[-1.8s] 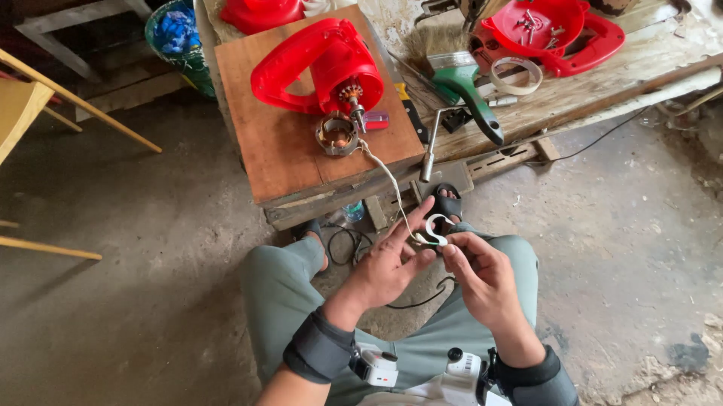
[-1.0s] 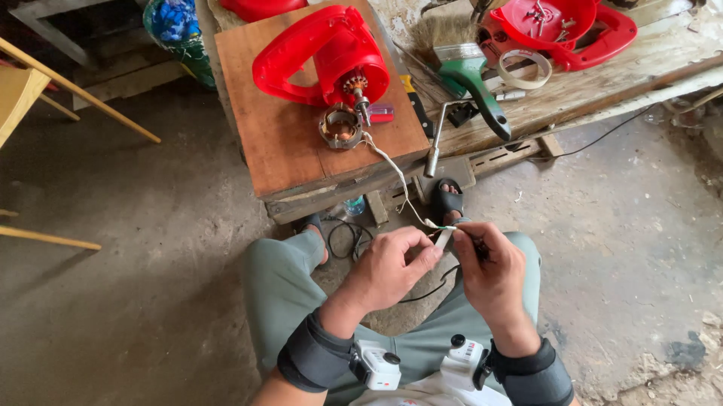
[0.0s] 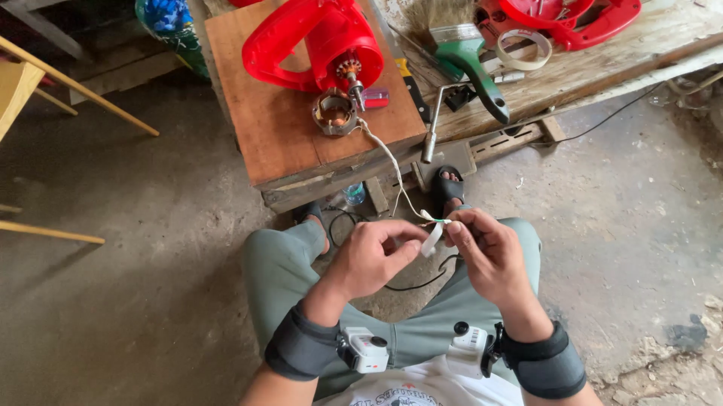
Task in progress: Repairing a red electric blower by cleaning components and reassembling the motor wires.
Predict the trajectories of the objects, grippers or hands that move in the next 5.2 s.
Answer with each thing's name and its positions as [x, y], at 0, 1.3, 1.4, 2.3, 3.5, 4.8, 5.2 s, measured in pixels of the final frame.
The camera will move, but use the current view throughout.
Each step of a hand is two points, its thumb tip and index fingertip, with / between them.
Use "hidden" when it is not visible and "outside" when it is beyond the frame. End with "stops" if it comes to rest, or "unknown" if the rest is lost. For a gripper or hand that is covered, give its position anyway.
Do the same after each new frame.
white tape strip: [432, 240] [451, 177] [453, 172] [450, 182] [440, 201] [437, 212] [442, 211]
white motor lead wires: [399, 176] [385, 143] [388, 147] [393, 151] [413, 161] [407, 163] [408, 165]
left hand: [417, 244]/[424, 234] [462, 179]/[437, 180] [455, 183]/[442, 174] [449, 203]/[444, 177] [431, 239]/[428, 190] [438, 226]/[413, 193] [441, 225]/[429, 206]
right hand: [454, 228]/[447, 228] [438, 221]/[438, 217] [441, 220]/[441, 217] [441, 229]/[442, 222] [454, 213]/[454, 209] [452, 208]/[455, 202] [460, 207]/[457, 199]

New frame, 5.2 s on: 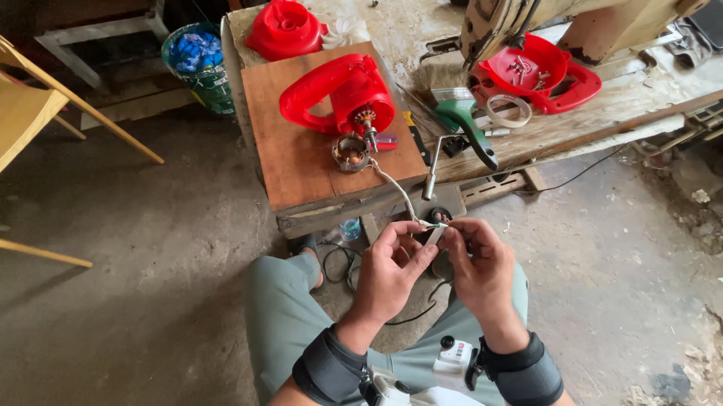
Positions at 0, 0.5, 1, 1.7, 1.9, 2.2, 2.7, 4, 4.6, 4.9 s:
white tape strip: [435, 236] [436, 238] [438, 231] [440, 220] [431, 234] [429, 234] [429, 247] [427, 232] [431, 235] [432, 238]
white motor lead wires: [404, 195] [405, 193] [402, 196] [396, 189] [388, 184] [387, 184] [377, 190] [390, 206] stops
left hand: [434, 248]/[423, 231] [440, 255]/[435, 252] [445, 238]/[447, 242] [442, 220]/[441, 212] [423, 221]/[439, 209] [423, 221]/[436, 210] [419, 250]/[431, 248] [425, 234]/[428, 223] [428, 245]/[425, 250] [433, 250]/[432, 255]
right hand: [450, 233]/[448, 227] [446, 231]/[450, 228] [438, 248]/[438, 235] [436, 255]/[436, 248] [435, 257]/[437, 249] [437, 258]/[437, 250] [451, 251]/[451, 245] [443, 237]/[434, 240] [448, 228]/[449, 227] [446, 229]/[449, 228]

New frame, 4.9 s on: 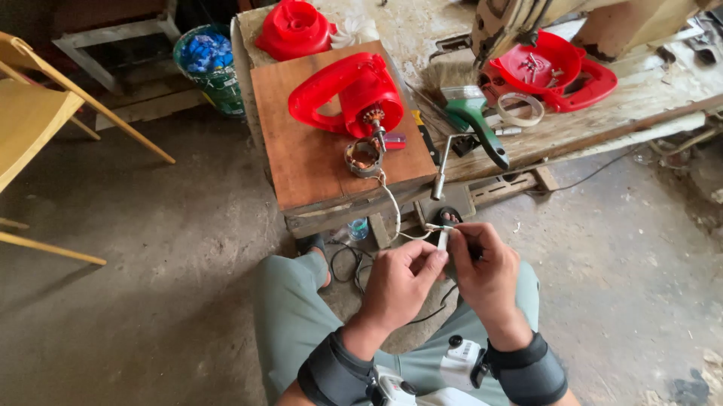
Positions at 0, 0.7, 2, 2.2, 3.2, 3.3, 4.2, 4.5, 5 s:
white tape strip: [443, 240] [444, 238] [443, 244] [440, 238] [453, 243] [451, 244] [442, 258] [445, 241] [442, 240]
left hand: [444, 252]/[443, 257] [442, 228]/[444, 228] [445, 259]/[437, 248] [448, 254]/[438, 229] [444, 247]/[447, 257] [444, 248]/[446, 259] [437, 257]/[448, 238] [453, 245]/[442, 237] [445, 240]/[436, 244]
right hand: [458, 231]/[460, 230] [451, 246]/[454, 241] [461, 242]/[463, 237] [465, 238]/[466, 235] [468, 234]/[469, 234] [467, 236]/[471, 235] [456, 246]/[453, 243] [451, 256]/[451, 245] [454, 263]/[452, 250]

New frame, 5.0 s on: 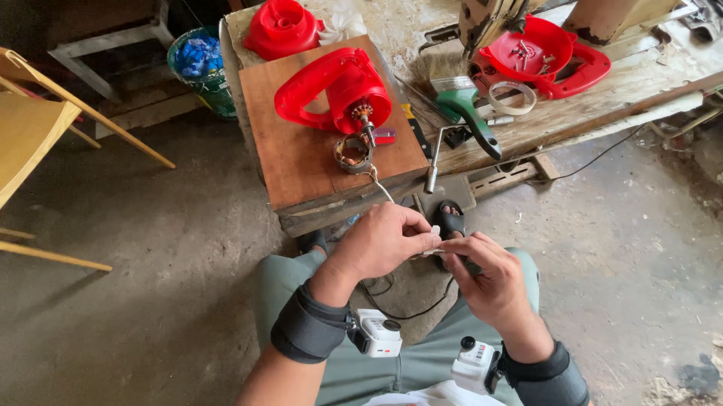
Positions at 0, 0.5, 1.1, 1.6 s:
white tape strip: [435, 235] [432, 235] [433, 234] [435, 254]
left hand: [437, 235]/[429, 238] [436, 229]/[430, 237] [432, 227]/[425, 215] [430, 238]/[430, 246]

